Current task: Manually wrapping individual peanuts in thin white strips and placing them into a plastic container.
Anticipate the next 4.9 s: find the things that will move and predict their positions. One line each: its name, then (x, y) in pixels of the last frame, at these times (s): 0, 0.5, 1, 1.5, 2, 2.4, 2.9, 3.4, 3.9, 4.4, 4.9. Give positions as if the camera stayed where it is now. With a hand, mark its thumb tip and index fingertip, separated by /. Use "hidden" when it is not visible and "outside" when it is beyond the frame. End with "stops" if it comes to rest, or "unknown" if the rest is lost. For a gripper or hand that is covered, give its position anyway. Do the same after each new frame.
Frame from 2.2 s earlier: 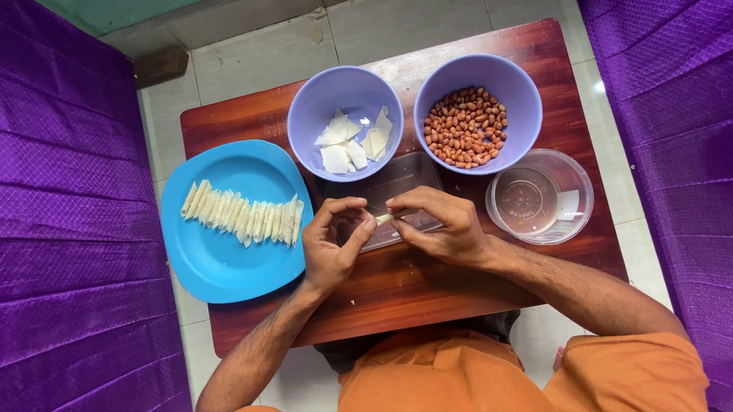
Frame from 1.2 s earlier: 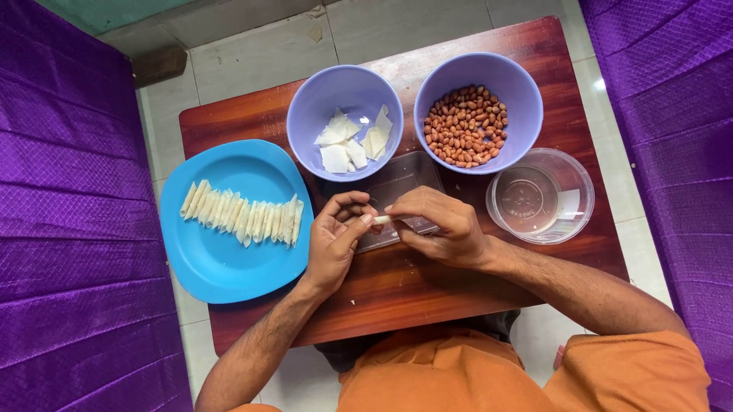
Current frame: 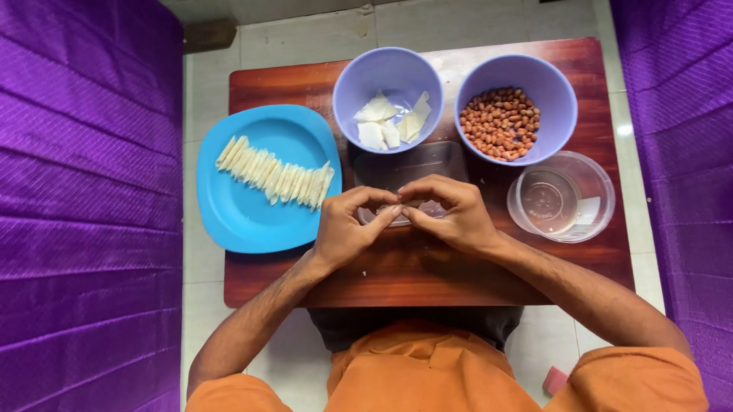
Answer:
small rolled white wrapper: (399, 206) (301, 223) (261, 189) (264, 189) (269, 183) hidden hidden hidden hidden hidden hidden
left hand: (396, 210)/(396, 201) (299, 232)/(295, 225) (263, 203)/(262, 194) (266, 204)/(264, 196) (266, 192)/(262, 192) (318, 153)/(306, 154) (341, 113)/(340, 103) (361, 121)/(351, 105) (352, 111)/(342, 110) (335, 119)/(319, 123) (337, 122)/(323, 125)
right hand: (405, 210)/(401, 198) (314, 225)/(297, 215) (279, 175)/(266, 177) (282, 172)/(272, 179) (283, 164)/(277, 168) (336, 78)/(335, 80) (372, 141)/(363, 124) (382, 98)/(384, 106) (381, 107)/(380, 104) (384, 111)/(377, 111) (382, 113)/(386, 112)

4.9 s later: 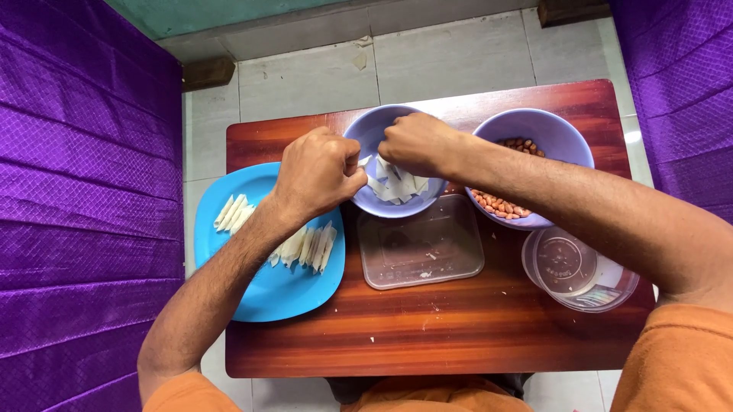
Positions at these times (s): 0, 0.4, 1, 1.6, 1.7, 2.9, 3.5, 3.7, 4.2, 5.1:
thin white wrapper strip: hidden (385, 155) (392, 162) (394, 144) (395, 143) hidden (397, 136) (397, 153) (424, 195) (425, 236)
left hand: (354, 170)/(341, 176) (362, 169)/(352, 164) (373, 172)/(367, 154) (379, 151)/(376, 151) (377, 147)/(374, 146) (367, 149)/(360, 149) (394, 148)/(383, 133) (397, 156)/(398, 138) (429, 223)/(417, 177) (429, 262)/(429, 229)
right hand: (399, 154)/(402, 153) (414, 157)/(412, 153) (410, 160)/(406, 156) (407, 139)/(399, 130) (406, 137)/(401, 132) (402, 161)/(404, 150) (410, 143)/(401, 141) (411, 156)/(403, 148) (438, 191)/(428, 156) (431, 236)/(435, 203)

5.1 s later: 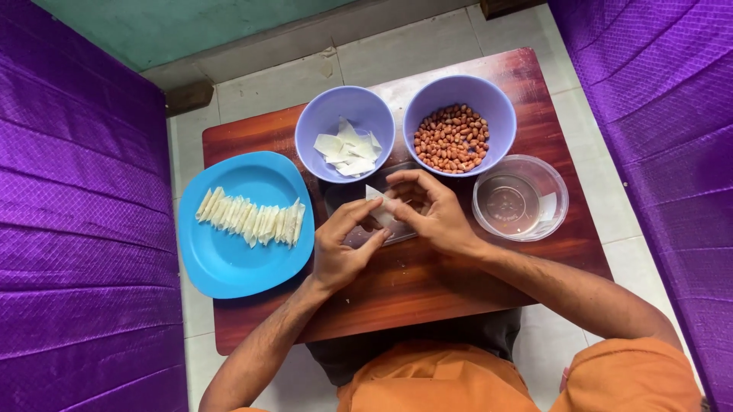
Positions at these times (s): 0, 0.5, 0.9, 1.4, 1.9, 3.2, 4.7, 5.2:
left hand: (387, 229)/(379, 196) (379, 217)/(383, 213) (384, 219)/(386, 222) (386, 224)/(383, 221) (385, 219)/(382, 219) (380, 208)/(378, 205) (425, 172)/(428, 156) (421, 146)/(428, 142)
right hand: (386, 204)/(387, 175) (394, 200)/(388, 177) (395, 205)/(385, 191) (393, 211)/(385, 200) (396, 217)/(390, 210) (387, 198)/(384, 193) (464, 134)/(452, 129) (464, 140)/(454, 137)

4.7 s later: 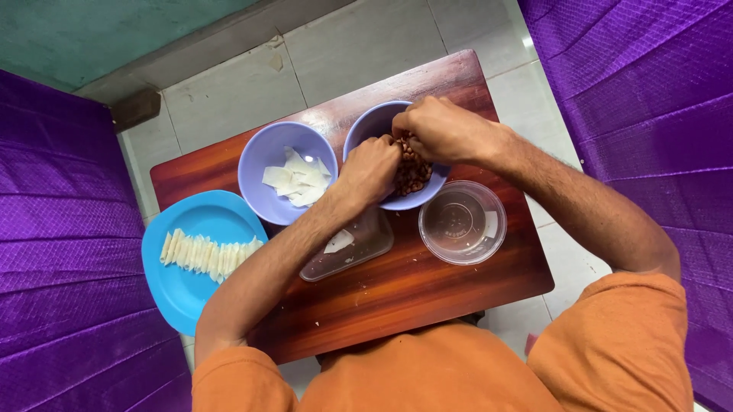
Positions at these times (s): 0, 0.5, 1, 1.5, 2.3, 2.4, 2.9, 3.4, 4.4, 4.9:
left hand: (387, 173)/(388, 155) (376, 152)/(383, 147) (379, 153)/(384, 157) (392, 150)/(390, 140) (376, 154)/(372, 147) (373, 154)/(370, 145) (347, 185)/(344, 181) (342, 253)/(341, 245) (337, 254)/(336, 253) (336, 252)/(336, 252)
right hand: (415, 142)/(403, 136) (416, 148)/(407, 144) (409, 146)/(406, 142) (401, 144)/(406, 146) (403, 143)/(406, 146) (403, 142)/(407, 146) (405, 151)/(401, 143) (361, 258)/(344, 256) (349, 249)/(349, 251) (354, 246)/(348, 245)

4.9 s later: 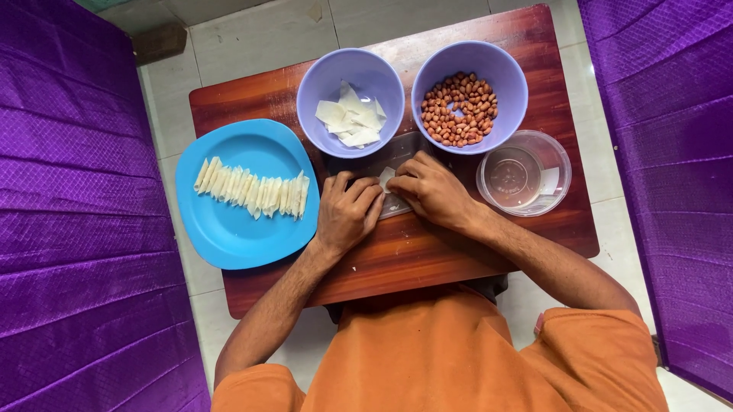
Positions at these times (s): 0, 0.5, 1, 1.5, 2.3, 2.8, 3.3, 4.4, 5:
left hand: (381, 190)/(380, 191) (382, 188)/(380, 189) (384, 188)/(384, 188) (384, 188)/(384, 185) (385, 183)/(385, 181) (383, 182)/(384, 177) (386, 183)/(384, 178) (385, 178)/(387, 174) (385, 177)/(387, 173)
right hand: (397, 188)/(392, 186) (395, 191)/(394, 186) (399, 186)/(396, 186) (399, 187)/(398, 184) (400, 185)/(396, 181) (398, 179)/(399, 176) stops

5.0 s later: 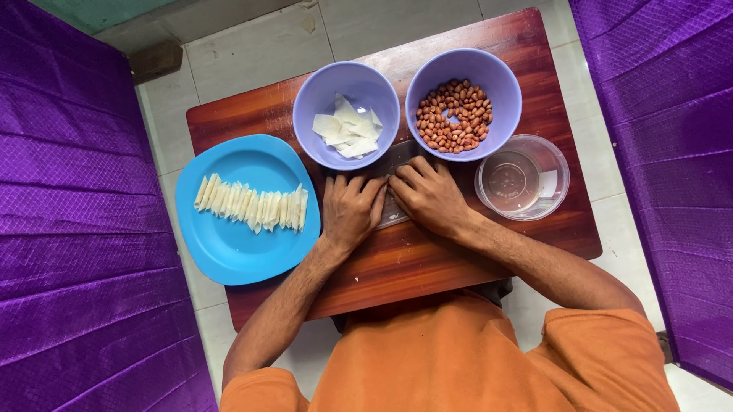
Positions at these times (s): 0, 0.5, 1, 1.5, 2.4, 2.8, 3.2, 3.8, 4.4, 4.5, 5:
thin white wrapper strip: (388, 179) (392, 188) (384, 196) (376, 198) (406, 196) (460, 177) (483, 154) (507, 149) (507, 150) (511, 145) (438, 149)
left hand: (381, 185)/(383, 181) (390, 193)/(394, 185) (383, 199)/(378, 187) (388, 206)/(386, 193) (409, 204)/(401, 178) (459, 188)/(451, 162) (487, 163)/(474, 140) (508, 158)/(491, 135) (509, 161)/(491, 139) (507, 161)/(489, 139) (445, 164)/(424, 151)
right hand: (395, 183)/(393, 180) (397, 194)/(400, 193) (399, 208)/(388, 186) (398, 195)/(391, 190) (496, 191)/(516, 151) (497, 187)/(517, 147) (516, 177)/(536, 145) (553, 166)/(551, 171) (542, 151)/(545, 141) (531, 153)/(531, 142) (463, 167)/(460, 154)

